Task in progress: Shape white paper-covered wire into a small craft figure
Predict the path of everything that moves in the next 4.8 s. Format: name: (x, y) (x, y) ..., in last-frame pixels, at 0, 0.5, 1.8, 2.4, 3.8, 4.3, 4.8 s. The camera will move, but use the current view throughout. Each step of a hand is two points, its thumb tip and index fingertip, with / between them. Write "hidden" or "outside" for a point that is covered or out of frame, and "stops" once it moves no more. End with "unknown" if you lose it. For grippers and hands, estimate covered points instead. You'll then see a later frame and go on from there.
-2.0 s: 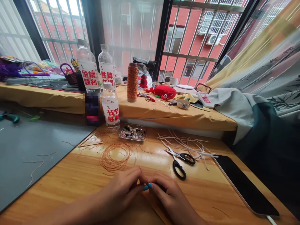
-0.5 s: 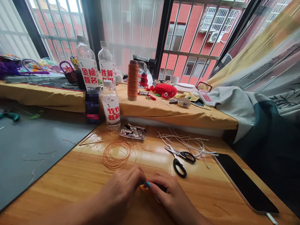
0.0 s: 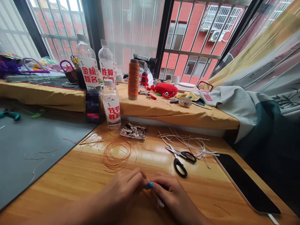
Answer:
small white wire figure: (149, 183) (149, 181) (149, 178) (150, 175) (150, 197) (148, 197) (147, 198)
left hand: (143, 185)/(145, 190) (144, 183)/(147, 184) (143, 176)/(144, 177) (143, 175)/(143, 179) (146, 198)/(148, 198) (142, 199)/(150, 198) (140, 203)/(152, 197)
right hand: (149, 182)/(143, 191) (149, 182)/(142, 184) (150, 180)/(141, 180) (153, 173)/(154, 171) (151, 187)/(149, 197) (149, 186)/(147, 198) (148, 188)/(146, 200)

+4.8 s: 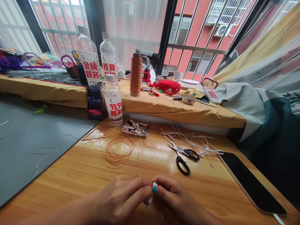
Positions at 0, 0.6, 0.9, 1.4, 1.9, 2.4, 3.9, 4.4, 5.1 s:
small white wire figure: (151, 196) (153, 187) (154, 191) (153, 194) (152, 185) (154, 171) (154, 180) (147, 181) (153, 182)
left hand: (144, 201)/(156, 195) (144, 206)/(160, 195) (148, 207)/(159, 206) (147, 198)/(153, 196) (144, 189)/(156, 186) (145, 170)/(147, 170) (147, 189)/(156, 186) (142, 177)/(148, 182) (150, 179)/(156, 172)
right hand: (151, 185)/(149, 198) (153, 184)/(151, 197) (155, 181)/(153, 194) (153, 182)/(151, 197) (154, 177)/(152, 187) (159, 169)/(154, 167) (156, 177)/(154, 181) (153, 178)/(151, 183) (157, 170)/(152, 178)

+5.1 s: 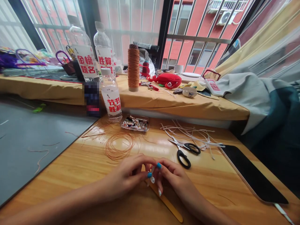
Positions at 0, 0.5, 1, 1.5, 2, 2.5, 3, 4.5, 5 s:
small white wire figure: (153, 176) (153, 180) (150, 170) (151, 179) (149, 168) (150, 168) (144, 160) (149, 170) (150, 171)
yellow tweezers: (164, 199) (164, 199) (164, 199) (164, 199) (164, 199) (164, 199) (164, 199) (180, 164) (179, 171)
left hand: (150, 173)/(157, 166) (149, 171)/(152, 172) (146, 169)/(147, 170) (148, 168)/(148, 171) (147, 165)/(149, 163) (148, 165)/(149, 169) (140, 153)/(143, 152) (144, 169)/(149, 170) (145, 171)/(149, 172)
right hand: (157, 164)/(152, 172) (154, 166)/(150, 174) (150, 175)/(150, 174) (152, 176)/(151, 176) (151, 173)/(146, 175) (152, 172)/(145, 172) (177, 148)/(174, 144) (172, 152)/(165, 160) (160, 165)/(161, 168)

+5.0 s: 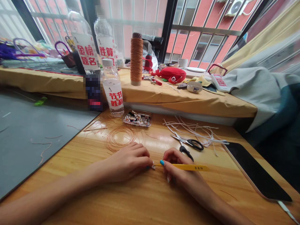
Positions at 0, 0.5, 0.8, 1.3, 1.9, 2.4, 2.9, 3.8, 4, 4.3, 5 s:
small white wire figure: (153, 166) (151, 165) (151, 159) (151, 156) (152, 157) (152, 158) (151, 158) hidden hidden hidden hidden
yellow tweezers: (183, 167) (181, 184) (185, 180) (188, 178) (187, 178) (183, 191) (179, 193) (178, 175) (154, 182) (141, 181) (140, 181)
left hand: (148, 166)/(152, 167) (147, 172)/(152, 173) (148, 161)/(154, 156) (148, 158)/(152, 156) (148, 159)/(152, 159) (149, 160)/(151, 161) (149, 160)/(151, 159) (143, 133)/(145, 132) (149, 159)/(154, 156) (146, 166)/(152, 164) (143, 168)/(151, 165)
right hand: (163, 160)/(165, 163) (162, 169)/(157, 170) (167, 167)/(162, 167) (168, 164)/(167, 159) (166, 164)/(166, 166) (165, 172)/(163, 178) (163, 173)/(162, 180) (165, 164)/(163, 161) (165, 168)/(158, 169) (186, 141)/(182, 138) (200, 135)/(192, 133)

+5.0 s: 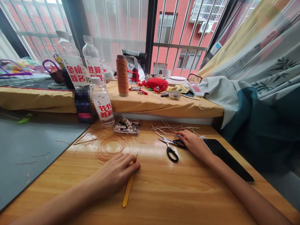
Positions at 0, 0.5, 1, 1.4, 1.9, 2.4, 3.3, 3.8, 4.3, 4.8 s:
long white paper-covered wire: hidden hidden hidden hidden hidden (152, 164) (149, 163) (149, 177) (148, 185) (127, 211)
bunch of white paper-covered wires: (174, 130) (174, 130) (174, 130) (174, 130) (173, 131) (163, 139) (170, 144) (168, 143) stops
left hand: (133, 171)/(140, 167) (131, 172)/(139, 167) (131, 172)/(139, 167) (132, 173)/(139, 167) (132, 172)/(139, 167) (127, 156)/(132, 149) (122, 149)/(127, 145) (141, 208)/(150, 202) (142, 204)/(151, 191) (139, 201)/(144, 195)
right hand: (181, 136)/(175, 134) (182, 135)/(178, 130) (182, 134)/(180, 128) (182, 134)/(182, 134) (185, 133)/(184, 133) (162, 170)/(158, 168) (158, 185)/(168, 187) (151, 209)/(161, 214) (145, 223)/(149, 207) (148, 211)/(140, 207)

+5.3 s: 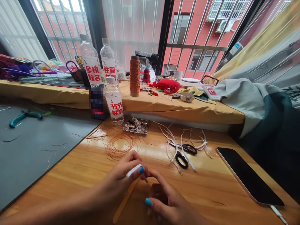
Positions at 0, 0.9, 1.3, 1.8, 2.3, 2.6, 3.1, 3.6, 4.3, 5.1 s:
long white paper-covered wire: (135, 169) (138, 153) (132, 161) (139, 159) (138, 159) (141, 164) (146, 174) (145, 175) (147, 188) (155, 167)
left hand: (144, 168)/(147, 179) (138, 162)/(143, 158) (133, 153)/(137, 160) (136, 158)/(145, 157) (137, 154)/(141, 158) (138, 156)/(140, 161) (141, 159)/(143, 164) (142, 160)/(142, 167) (140, 176)/(145, 175) (140, 166)/(139, 175)
right hand: (146, 204)/(140, 173) (149, 188)/(141, 198) (149, 190)/(139, 201) (152, 183)/(142, 192) (150, 187)/(142, 187) (151, 183)/(144, 174) (148, 193)/(141, 182) (151, 191)/(144, 204) (155, 193)/(148, 214) (166, 162)/(149, 165)

